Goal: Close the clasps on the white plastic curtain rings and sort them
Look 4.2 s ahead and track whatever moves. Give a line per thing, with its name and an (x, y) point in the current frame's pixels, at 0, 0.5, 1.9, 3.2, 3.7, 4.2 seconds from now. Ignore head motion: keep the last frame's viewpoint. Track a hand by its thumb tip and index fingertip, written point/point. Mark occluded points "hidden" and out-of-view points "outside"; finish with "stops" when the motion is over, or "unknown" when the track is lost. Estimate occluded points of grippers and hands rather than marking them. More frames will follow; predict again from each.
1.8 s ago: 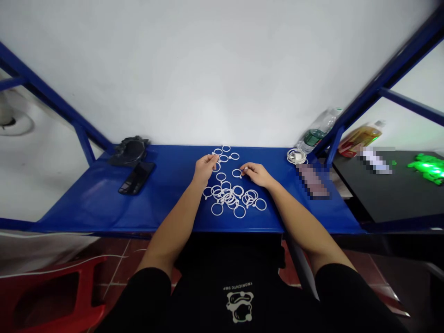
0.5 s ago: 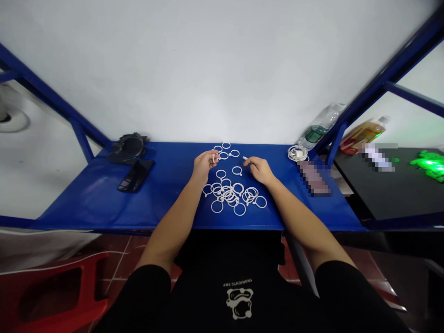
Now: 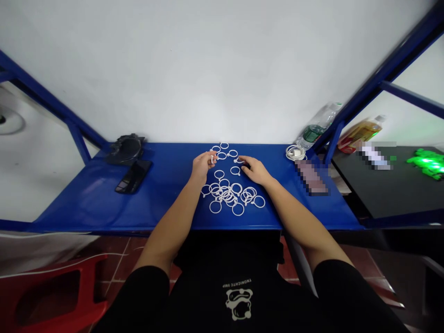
white plastic curtain ring: (239, 160) (231, 152) stops
white plastic curtain ring: (234, 170) (235, 170) (238, 169) (233, 159) stops
white plastic curtain ring: (219, 174) (219, 174) (219, 174) (218, 172) (215, 164) (213, 158)
left hand: (213, 155)/(215, 153) (210, 160)/(214, 158) (215, 162)/(217, 154) (219, 174)/(224, 173) (217, 165)/(221, 164) (213, 162)/(218, 165)
right hand: (244, 167)/(237, 158) (239, 173)/(232, 170) (242, 174)/(237, 173) (243, 170)/(236, 170) (247, 166)/(241, 169) (246, 164)/(239, 158)

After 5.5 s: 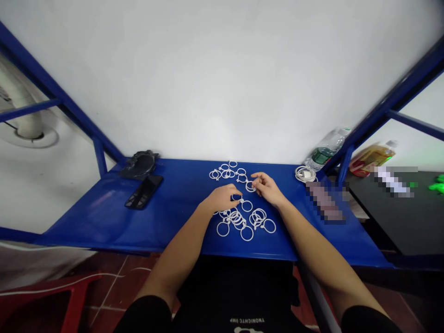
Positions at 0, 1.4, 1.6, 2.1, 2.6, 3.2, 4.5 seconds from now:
white plastic curtain ring: (258, 182) (260, 180) (260, 174) (257, 173) (250, 180) stops
white plastic curtain ring: (235, 197) (226, 176) (226, 177) (224, 177) (224, 176) (224, 179) hidden
white plastic curtain ring: (247, 205) (247, 205) (247, 205) (247, 205) (247, 205) (249, 201) (257, 183)
left hand: (239, 201)/(243, 196) (230, 177)/(232, 174) (230, 177)/(232, 175) (227, 177)/(230, 175) (225, 178)/(230, 175) (224, 181)/(230, 182) (235, 194)/(236, 195)
right hand: (251, 182)/(252, 178) (258, 178)/(255, 175) (261, 180)/(258, 178) (258, 181)/(256, 176) (253, 185)/(247, 180) (244, 197)/(244, 198) (259, 181)/(255, 183)

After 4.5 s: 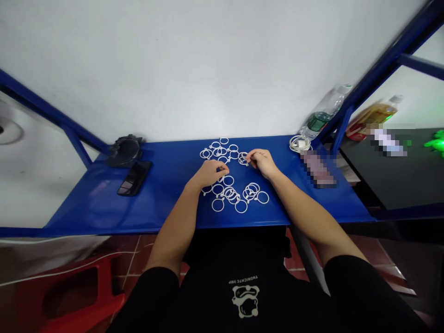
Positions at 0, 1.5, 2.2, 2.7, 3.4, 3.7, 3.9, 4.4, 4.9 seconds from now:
white plastic curtain ring: (248, 157) (245, 149) stops
white plastic curtain ring: (221, 171) (217, 153) (215, 150) hidden hidden hidden hidden hidden hidden
white plastic curtain ring: hidden (243, 169) (243, 162) (243, 159) (244, 157) (244, 157) (247, 157) (249, 153) (245, 155)
white plastic curtain ring: (207, 188) (207, 188) (207, 188) (207, 188) (218, 173) (219, 171) (220, 172) (223, 165) (213, 156)
left hand: (228, 171)/(229, 172) (218, 154)/(220, 151) (216, 156)/(218, 150) (214, 173)/(213, 170) (220, 170)/(225, 166) (224, 178)/(228, 170) (225, 177)/(227, 171) (226, 166)/(226, 170) (218, 155)/(220, 152)
right hand: (251, 156)/(247, 158) (244, 167)/(236, 164) (243, 158)/(238, 155) (244, 154)/(243, 153) (247, 155)/(242, 154) (248, 156)/(243, 154) (251, 156)/(246, 156) (252, 155)/(248, 151) (238, 172)/(232, 171)

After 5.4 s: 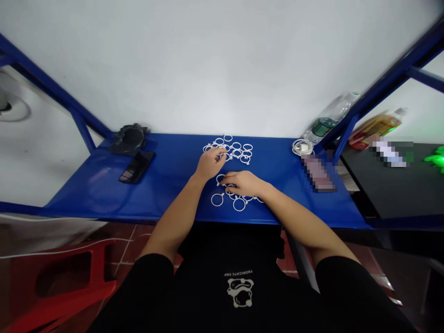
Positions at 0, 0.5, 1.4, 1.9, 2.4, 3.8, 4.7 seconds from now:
white plastic curtain ring: hidden (236, 173) (245, 161) (245, 159) (246, 158) (249, 153) (247, 149)
white plastic curtain ring: (221, 179) (230, 172) stops
left hand: (224, 156)/(227, 153) (225, 157)/(228, 155) (225, 159)/(231, 156) (224, 160)/(230, 159) (217, 155)/(225, 157) (217, 147)/(220, 144) (226, 173)/(231, 172)
right hand: (226, 189)/(219, 186) (239, 173)/(230, 175) (246, 166)/(247, 167) (244, 163)/(242, 160) (246, 155)/(244, 154) (252, 156)/(245, 152) (248, 157)/(245, 145)

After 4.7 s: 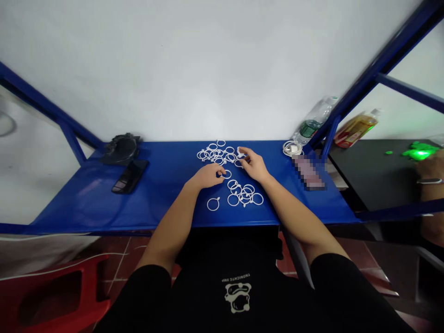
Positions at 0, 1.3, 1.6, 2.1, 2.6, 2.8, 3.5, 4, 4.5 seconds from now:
white plastic curtain ring: (226, 174) (218, 161) (220, 162) (214, 160) (211, 154) (214, 159) hidden hidden hidden
white plastic curtain ring: hidden (238, 161) (236, 163) (241, 162) (247, 153) (248, 153) (244, 152) stops
left hand: (221, 178)/(225, 175) (219, 160)/(223, 158) (216, 164)/(224, 162) (212, 161)/(216, 166) (212, 157)/(216, 153) (217, 159)/(220, 158) (226, 172)/(226, 172) stops
right hand: (241, 160)/(237, 149) (236, 163)/(237, 156) (240, 163)/(235, 160) (239, 157)/(237, 153) (250, 148)/(246, 147) (253, 150)/(246, 147) (250, 156)/(243, 155) (244, 156)/(237, 151) (246, 160)/(236, 156)

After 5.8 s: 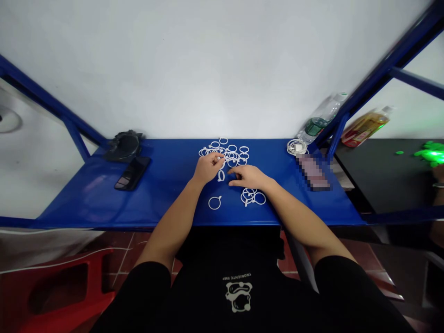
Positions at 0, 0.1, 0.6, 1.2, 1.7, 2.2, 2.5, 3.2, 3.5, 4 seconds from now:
white plastic curtain ring: (221, 176) (218, 175) (225, 177) (234, 173) (233, 165) stops
white plastic curtain ring: (237, 177) (236, 176) hidden hidden hidden hidden hidden hidden (241, 161) (240, 156)
right hand: (229, 184)/(228, 175) (229, 183)/(225, 173) (231, 179)/(227, 180) (234, 176)/(231, 176) (234, 168)/(228, 167) (236, 165)/(230, 166) (236, 165)/(231, 166) (241, 167)/(234, 170) (245, 164)/(237, 169) (240, 161)/(234, 150)

